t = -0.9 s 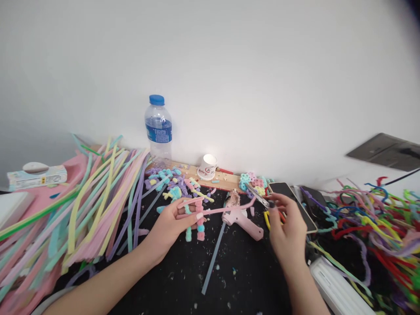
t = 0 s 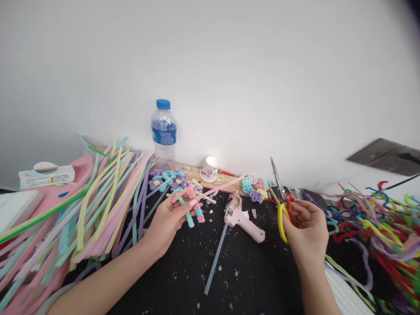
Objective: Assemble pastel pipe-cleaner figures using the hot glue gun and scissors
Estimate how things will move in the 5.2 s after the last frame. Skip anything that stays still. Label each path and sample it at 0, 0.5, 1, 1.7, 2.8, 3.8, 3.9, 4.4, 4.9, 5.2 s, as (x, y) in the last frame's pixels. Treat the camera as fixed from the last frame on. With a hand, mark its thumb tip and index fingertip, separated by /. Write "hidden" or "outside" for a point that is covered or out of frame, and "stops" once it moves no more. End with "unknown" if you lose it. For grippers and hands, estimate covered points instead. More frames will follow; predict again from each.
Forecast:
scissors with yellow and red handles: (282, 199) (236, 228) (230, 232) (225, 229) (230, 225) (228, 230) (228, 231) (229, 234) (272, 203) (267, 201)
pink and mint pipe-cleaner figure: (192, 203) (189, 198) (192, 200) (192, 202) (191, 202) (196, 208) (196, 208) (196, 209) (202, 211) (205, 218)
left hand: (196, 200)/(194, 195) (191, 195)/(188, 194) (197, 200)/(191, 198) (197, 201)/(192, 199) (197, 203)/(193, 198) (200, 207)/(196, 203) (200, 207)/(196, 204) (199, 206)/(196, 202) (203, 210)/(205, 196) (207, 215)/(211, 201)
right hand: (280, 211)/(296, 202) (239, 242)/(244, 234) (231, 245)/(237, 240) (226, 244)/(232, 238) (230, 236)/(238, 231) (226, 242)/(242, 247) (226, 242)/(241, 247) (227, 241)/(242, 251) (274, 210)/(279, 208) (264, 208)/(262, 206)

